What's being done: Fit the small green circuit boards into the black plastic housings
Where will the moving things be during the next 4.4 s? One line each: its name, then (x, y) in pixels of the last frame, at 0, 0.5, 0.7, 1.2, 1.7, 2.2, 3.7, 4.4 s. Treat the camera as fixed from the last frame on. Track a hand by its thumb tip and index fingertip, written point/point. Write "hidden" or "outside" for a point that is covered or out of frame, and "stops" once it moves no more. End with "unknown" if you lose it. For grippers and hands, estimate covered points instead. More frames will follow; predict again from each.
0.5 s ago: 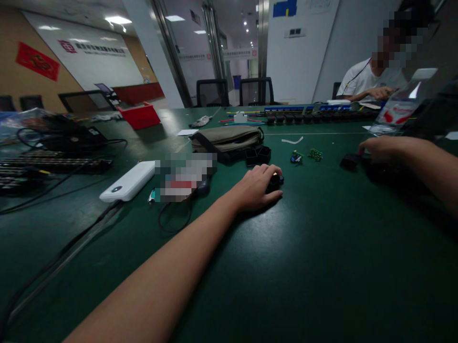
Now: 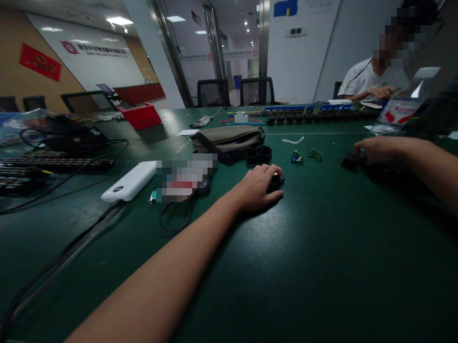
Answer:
black plastic housing: (275, 181) (275, 181) (274, 181) (267, 179) (261, 175) (265, 175) (269, 179) (265, 161)
black plastic cover: (360, 148) (356, 141) (355, 138) (305, 176) (294, 189) hidden hidden hidden
left hand: (282, 195)/(282, 178) (280, 193)/(282, 178) (277, 190)/(281, 177) (275, 193)/(273, 173) (265, 185)/(267, 171) (266, 185)/(271, 170) (271, 189)/(274, 173) (260, 157)/(269, 163)

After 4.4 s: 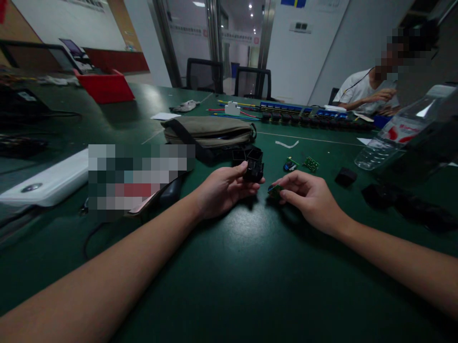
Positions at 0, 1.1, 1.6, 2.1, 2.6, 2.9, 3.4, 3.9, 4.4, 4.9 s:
right hand: (278, 194)/(278, 188) (280, 198)/(272, 182) (275, 202)/(276, 179) (277, 200)/(278, 179) (277, 199)/(278, 180) (278, 200)/(277, 180) (276, 200)/(278, 181) (275, 198)/(277, 184) (276, 198)/(277, 182) (275, 201)/(271, 185)

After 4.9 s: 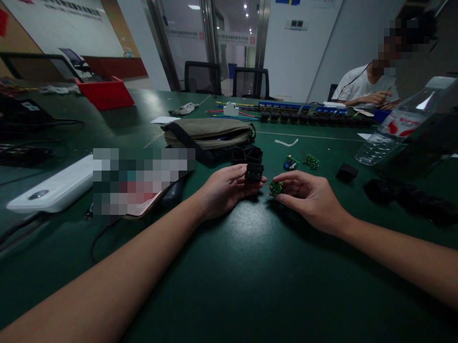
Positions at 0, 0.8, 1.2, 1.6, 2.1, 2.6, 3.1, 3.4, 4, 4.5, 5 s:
black plastic housing: (254, 172) (254, 172) (254, 172) (254, 172) (254, 172) (254, 172) (250, 181) (253, 189) hidden hidden hidden
small green circuit board: (276, 189) (279, 193) (277, 195) (278, 195) (278, 197) (279, 195) (276, 192) (273, 194) (274, 197) (276, 199) (274, 195)
left hand: (247, 169)/(257, 170) (248, 169)/(258, 170) (248, 169)/(258, 170) (249, 169)/(259, 171) (248, 169)/(258, 170) (250, 169)/(258, 170) (260, 189)/(259, 171) (267, 206)/(271, 183) (272, 209)/(280, 195) (271, 208)/(276, 198) (270, 205)/(275, 195)
right hand: (277, 200)/(272, 183) (272, 205)/(270, 190) (271, 207)/(270, 192) (272, 205)/(270, 192) (272, 209)/(270, 195) (272, 205)/(269, 194) (273, 203)/(268, 188) (273, 204)/(268, 189) (276, 207)/(269, 188) (277, 209)/(270, 189) (276, 205)/(272, 187)

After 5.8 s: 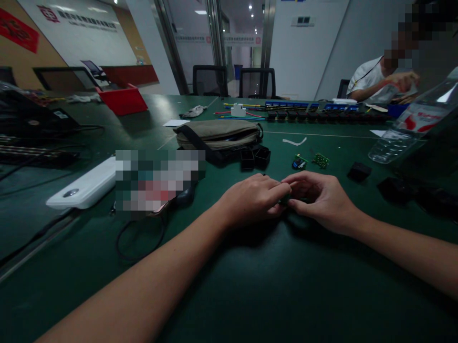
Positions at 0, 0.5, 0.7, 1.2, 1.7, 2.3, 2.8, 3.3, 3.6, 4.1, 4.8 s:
black plastic housing: hidden hidden hidden (259, 183) (262, 183) (261, 183) (261, 183) (262, 182) (262, 182) (268, 182) (271, 184)
small green circuit board: (285, 198) (283, 197) (283, 189) (288, 182) (284, 190) (283, 194) (283, 189) (295, 172) (301, 166) (290, 176) (286, 179)
left hand: (281, 205)/(284, 197) (279, 204)/(284, 195) (278, 203)/(282, 182) (263, 192)/(263, 179) (261, 192)/(267, 177) (260, 192)/(266, 176) (260, 192)/(266, 176) (262, 193)/(267, 176) (262, 193)/(267, 176) (266, 194)/(273, 178) (271, 194)/(275, 179)
right hand: (287, 204)/(280, 187) (286, 204)/(280, 186) (286, 199)/(282, 181) (289, 189)/(282, 176) (290, 192)/(279, 185) (293, 198)/(282, 195) (290, 191)/(282, 185) (298, 178)/(292, 170) (300, 175)/(299, 165) (293, 187)/(290, 177) (292, 190)/(287, 178)

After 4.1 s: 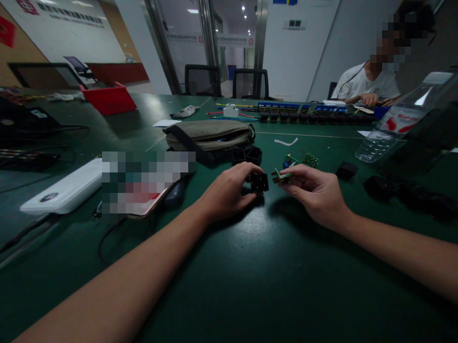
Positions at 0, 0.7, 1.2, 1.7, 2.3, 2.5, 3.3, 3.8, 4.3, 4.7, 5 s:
black plastic housing: (259, 182) (261, 184) (262, 187) (265, 191) (261, 185) stops
small green circuit board: (280, 176) (275, 180) (272, 187) (272, 191) (260, 185) (258, 186) (260, 187) (259, 188) (261, 190) (259, 187) (259, 187)
black plastic cover: (299, 187) (299, 187) (299, 187) (299, 187) (299, 187) (296, 193) (279, 188) (274, 188) (273, 187) (277, 188) (279, 190)
left hand: (257, 194)/(263, 178) (262, 195)/(266, 180) (261, 197)/(267, 182) (264, 202)/(271, 186) (263, 196)/(261, 181) (262, 195)/(258, 181) (262, 196)/(258, 183) (262, 196)/(260, 183) (265, 200)/(265, 185) (262, 197)/(261, 184) (262, 197)/(261, 184)
right hand: (282, 187)/(280, 177) (281, 190)/(276, 179) (278, 196)/(276, 188) (274, 201)/(273, 191) (286, 187)/(281, 186) (287, 191)/(280, 185) (281, 194)/(273, 185) (279, 196)/(277, 190) (278, 196)/(273, 187) (284, 194)/(271, 186) (279, 197)/(270, 187)

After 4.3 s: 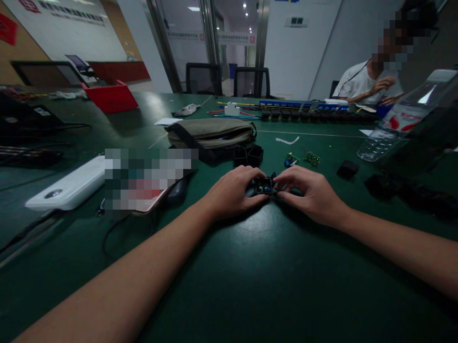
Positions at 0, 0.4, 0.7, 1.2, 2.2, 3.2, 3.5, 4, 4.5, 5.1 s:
black plastic housing: (262, 186) (260, 184) (259, 184) (265, 191) (268, 193) (266, 190) stops
left hand: (266, 198)/(266, 183) (263, 195)/(262, 182) (263, 195)/(262, 182) (268, 203)/(270, 188) (273, 205)/(273, 188) (272, 200)/(274, 187) (271, 197)/(274, 188) (268, 194)/(270, 186) (268, 193)/(269, 186) (270, 202)/(271, 185)
right hand: (279, 194)/(274, 185) (285, 192)/(272, 184) (280, 195)/(271, 185) (283, 196)/(277, 186) (281, 188)/(273, 187) (275, 198)/(275, 191) (276, 200)/(280, 195) (275, 201)/(274, 192) (276, 199)/(275, 192) (277, 200)/(272, 185)

